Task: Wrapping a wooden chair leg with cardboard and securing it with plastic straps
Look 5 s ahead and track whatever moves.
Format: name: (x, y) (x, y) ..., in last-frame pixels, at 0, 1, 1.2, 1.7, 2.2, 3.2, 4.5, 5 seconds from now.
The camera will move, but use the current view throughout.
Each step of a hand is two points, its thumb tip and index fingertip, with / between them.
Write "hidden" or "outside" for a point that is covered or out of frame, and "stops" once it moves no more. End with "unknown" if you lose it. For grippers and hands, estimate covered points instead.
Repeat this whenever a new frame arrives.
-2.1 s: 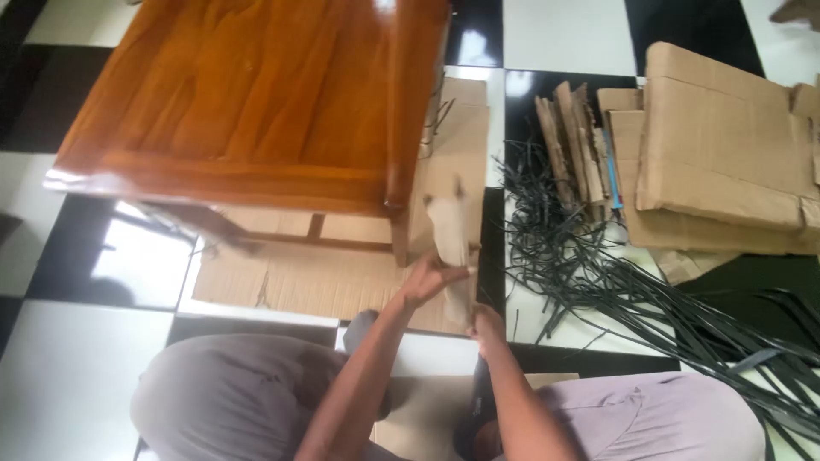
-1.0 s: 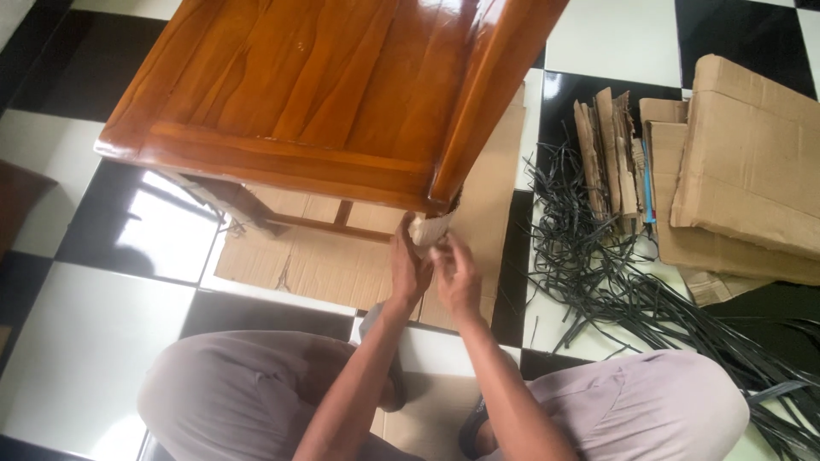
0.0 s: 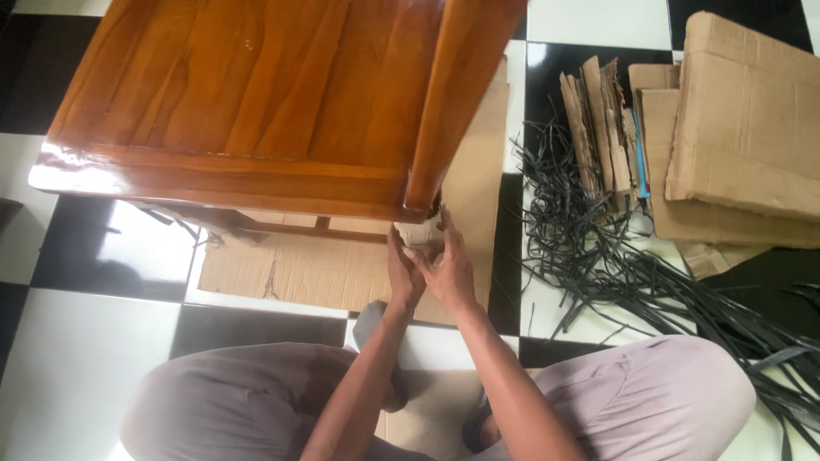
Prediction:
long black plastic strap: hidden (496, 288) (474, 290) (487, 293) (481, 321) (472, 320) stops
black plastic strap: hidden hidden hidden hidden (541, 291) (506, 289) (474, 255) (456, 195)
left hand: (436, 249)/(397, 220) (456, 307)/(455, 298) (464, 295)/(464, 289) (458, 291)/(459, 288) (436, 329)/(435, 333) (466, 314)/(469, 311) (469, 293)/(471, 289) (448, 249)/(397, 212)
right hand: (405, 248)/(446, 207) (498, 315)/(501, 302) (478, 302)/(472, 291) (454, 319)/(446, 322) (534, 299)/(539, 294) (507, 296)/(501, 293) (472, 269)/(477, 263) (461, 201)/(466, 194)

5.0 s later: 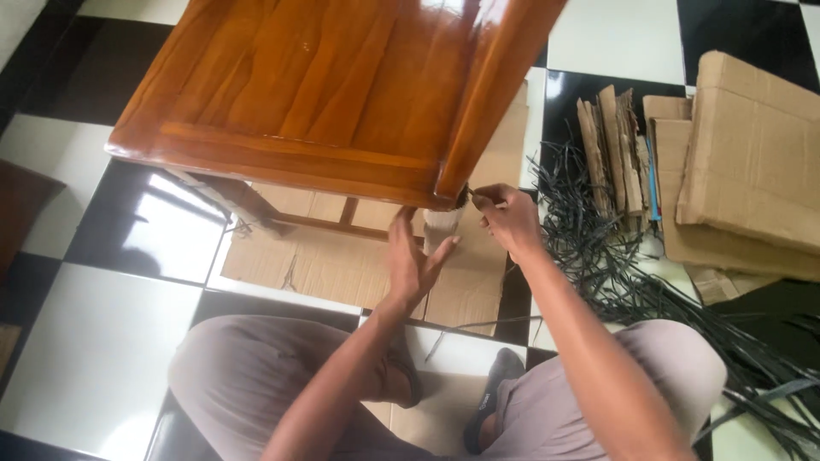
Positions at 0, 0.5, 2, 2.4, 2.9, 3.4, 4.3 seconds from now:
curled cardboard piece: (441, 228) (437, 217) (429, 214) stops
black plastic strap: (469, 193) (456, 207) (424, 217) (428, 220) (439, 221) (431, 219) (435, 229)
left hand: (458, 240)/(414, 203) (452, 218)/(428, 198) (415, 221)/(418, 224) (422, 223)/(422, 227) (438, 227)/(437, 226) (430, 222)/(432, 225) (441, 240)/(441, 239)
right hand: (473, 199)/(478, 194) (453, 211)/(453, 183) (423, 221)/(448, 195) (435, 218)/(449, 200) (443, 229)/(452, 225) (444, 219)/(448, 223) (427, 261)/(438, 279)

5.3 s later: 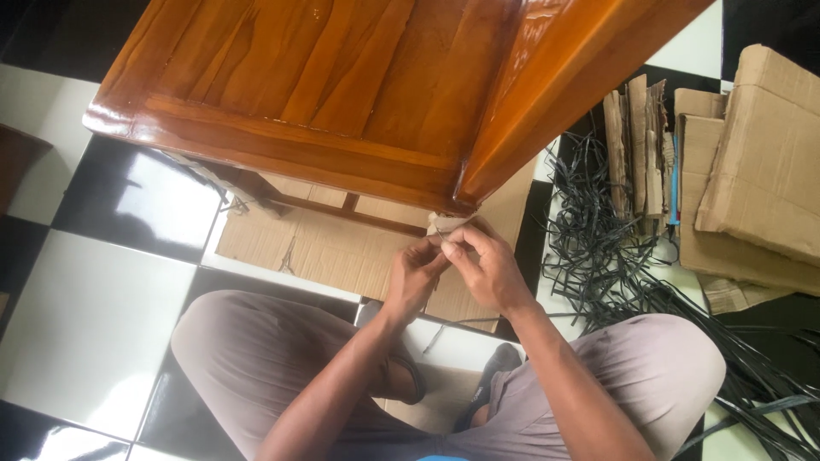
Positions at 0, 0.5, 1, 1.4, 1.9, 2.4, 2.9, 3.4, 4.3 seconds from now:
left hand: (456, 252)/(455, 249) (447, 240)/(453, 232) (446, 245)/(453, 237) (460, 257)/(468, 253) (450, 258)/(462, 244) (460, 247)/(470, 248) (454, 250)/(463, 241) (453, 257)/(459, 257) (434, 231)/(451, 232)
right hand: (439, 241)/(444, 254) (443, 244)/(452, 255) (473, 240)/(463, 241) (472, 240)/(462, 235) (470, 241)/(469, 225) (470, 259)/(462, 219) (476, 257)/(472, 221) (477, 260)/(459, 246) (457, 245)/(453, 244)

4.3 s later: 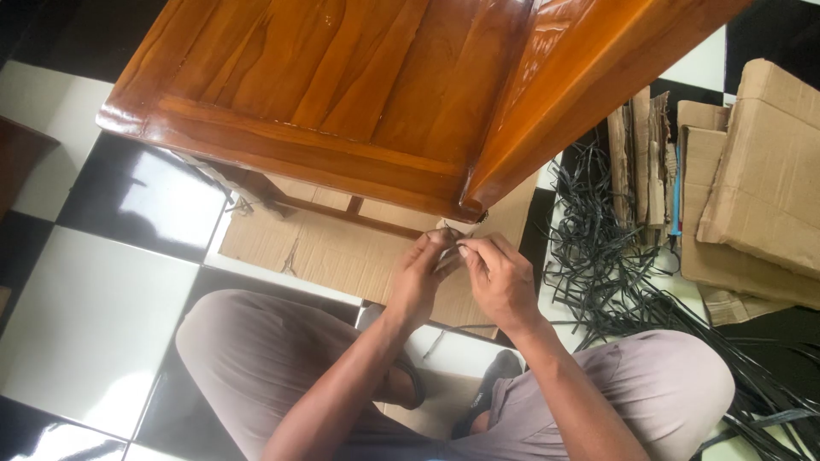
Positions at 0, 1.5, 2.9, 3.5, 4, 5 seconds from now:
left hand: (438, 233)/(455, 235) (431, 240)/(431, 240) (453, 251)/(462, 250) (464, 260)/(467, 256) (453, 262)/(463, 260) (431, 233)/(456, 243)
right hand: (462, 248)/(457, 246) (487, 224)/(490, 227) (485, 243)/(484, 239) (478, 244)/(475, 241) (459, 245)/(463, 246) (469, 244)/(464, 243)

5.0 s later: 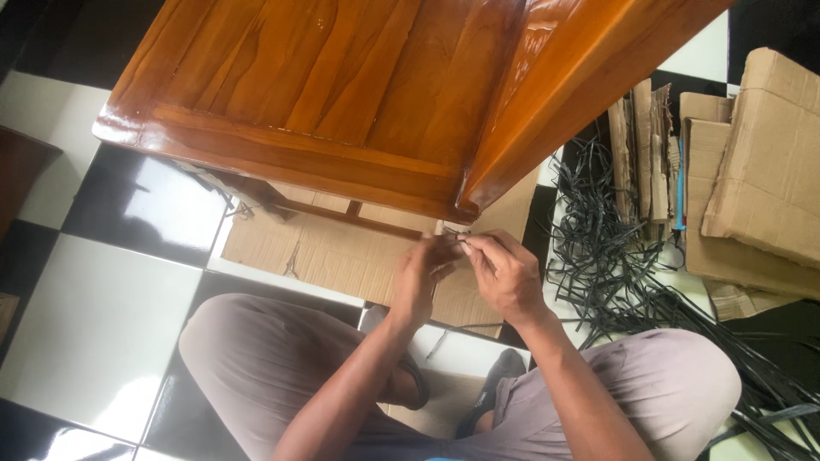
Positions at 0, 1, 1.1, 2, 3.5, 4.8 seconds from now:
black plastic strap: (457, 237) (455, 233) (455, 236) (455, 231) (457, 233) (480, 238)
left hand: (428, 232)/(454, 242) (462, 252)/(457, 246) (457, 252)/(451, 238) (449, 244)/(451, 240) (444, 236)/(443, 234) (462, 309)/(459, 305)
right hand: (466, 243)/(461, 242) (464, 247)/(455, 242) (464, 248)/(452, 243) (460, 242)/(454, 241) (474, 238)/(473, 240) (543, 310)/(554, 306)

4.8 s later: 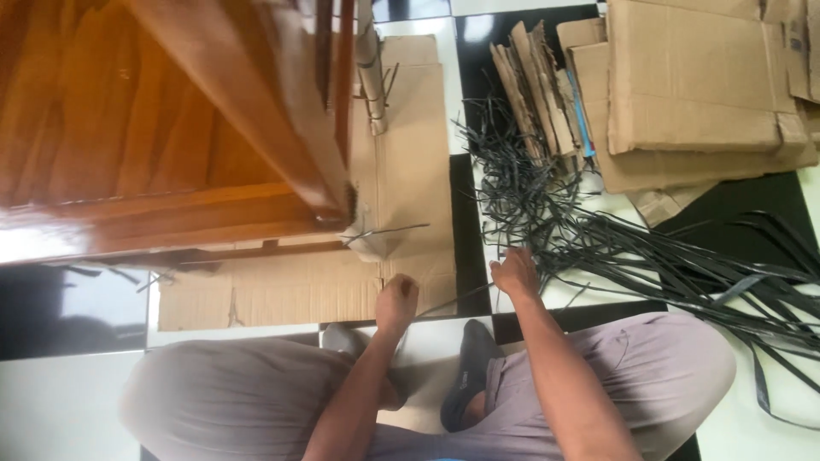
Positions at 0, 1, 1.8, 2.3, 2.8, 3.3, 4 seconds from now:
black plastic strap: hidden (494, 229) (429, 258) (397, 254) (419, 247) (411, 238) (377, 249)
left hand: (414, 290)/(412, 287) (416, 298)/(418, 294) (428, 264)/(425, 257) (373, 250)/(378, 249) (341, 210)/(347, 209) (351, 199)/(359, 204) (361, 244)/(361, 246)
right hand: (494, 261)/(505, 254) (499, 231)/(494, 224) (433, 259)/(432, 260) (413, 257)/(414, 260) (397, 189)/(396, 191) (372, 198)/(371, 198) (396, 231)/(399, 234)

